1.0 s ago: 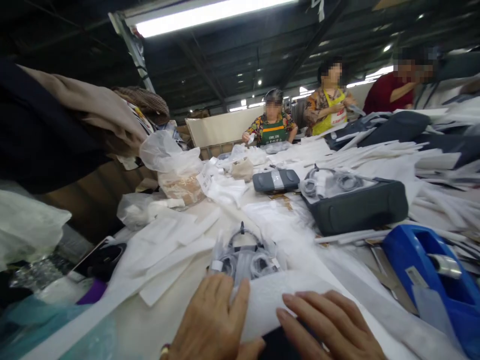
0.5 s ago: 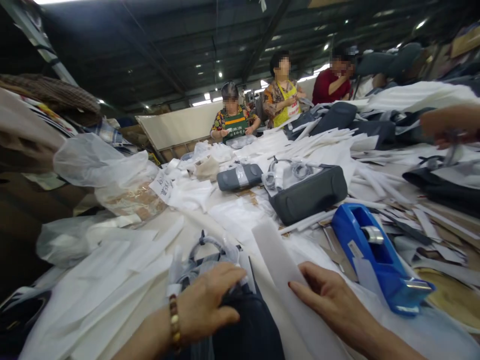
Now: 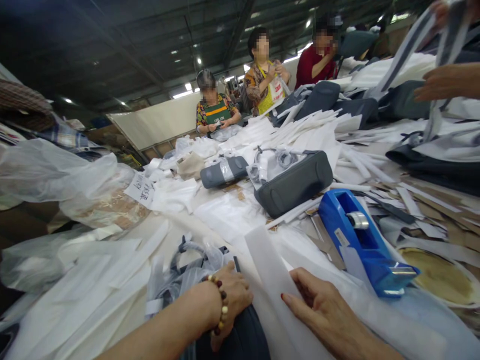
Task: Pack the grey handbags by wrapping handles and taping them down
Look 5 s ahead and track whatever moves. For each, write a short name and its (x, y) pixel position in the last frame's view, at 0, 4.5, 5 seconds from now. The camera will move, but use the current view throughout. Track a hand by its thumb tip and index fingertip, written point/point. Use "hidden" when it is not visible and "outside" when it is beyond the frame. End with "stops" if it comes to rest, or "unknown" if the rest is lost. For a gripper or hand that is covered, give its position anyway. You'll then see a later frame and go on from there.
grey handbag with wrapped handles: (214, 325) (196, 345) (174, 318)
white foam strip: (279, 292) (334, 297) hidden
right hand: (286, 295)/(298, 302) (223, 335)/(228, 290) outside

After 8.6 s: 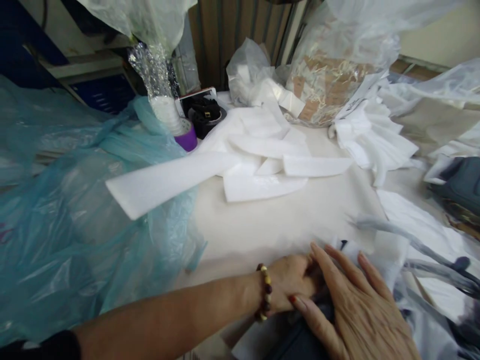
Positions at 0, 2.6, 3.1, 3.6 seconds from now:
grey handbag with wrapped handles: (360, 325) (437, 353) stops
left hand: (326, 288)/(341, 287) outside outside/(477, 261) outside/(478, 271)

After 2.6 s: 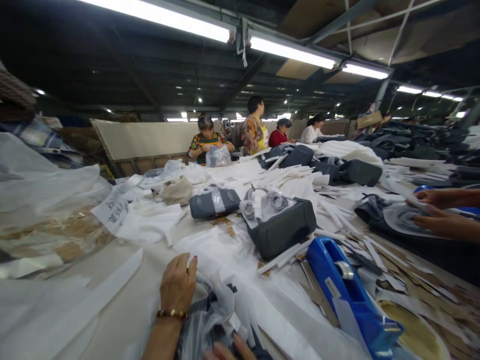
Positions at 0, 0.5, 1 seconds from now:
left hand: (193, 258)/(192, 257) (193, 261)/(194, 263) (192, 262)/(196, 268)

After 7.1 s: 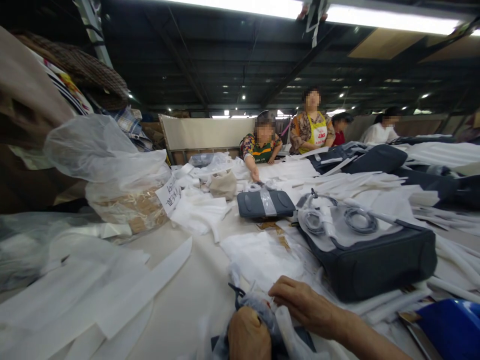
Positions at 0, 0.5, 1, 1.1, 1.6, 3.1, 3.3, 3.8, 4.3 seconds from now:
grey handbag with wrapped handles: (266, 340) (271, 349) (277, 356) (279, 358) outside stops
brown paper hang tag: hidden hidden hidden hidden (287, 297) (256, 353) (263, 273) (263, 287) outside
left hand: (259, 315)/(270, 322) (262, 323)/(271, 331) (260, 340)/outside (254, 329)/(258, 352) (241, 304)/(249, 303) outside (243, 297)/(238, 264) (257, 309)/(266, 282) (218, 299)/(217, 266)
right hand: (279, 301)/(271, 306) (276, 307)/(266, 311) (285, 285)/(270, 286) (283, 280)/(268, 286) (290, 298)/(295, 309) (269, 337)/(261, 328) (271, 281)/(273, 301) (287, 299)/(289, 288) outside

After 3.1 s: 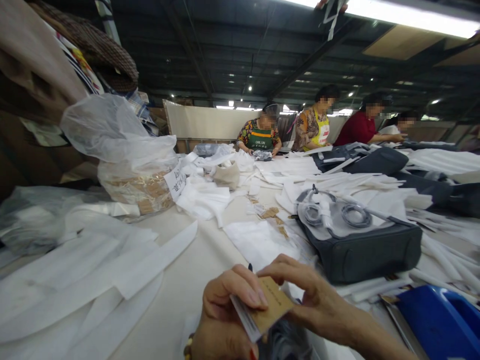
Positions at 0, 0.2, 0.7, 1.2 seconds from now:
brown paper hang tag: (263, 307) (268, 250) (265, 264) (254, 320)
left hand: outside/(250, 308) (252, 266)/(246, 241) (260, 281)/(268, 260) (233, 264)/(229, 240)
right hand: (273, 296)/(267, 291) (276, 256)/(275, 273) (287, 274)/(288, 267) outside

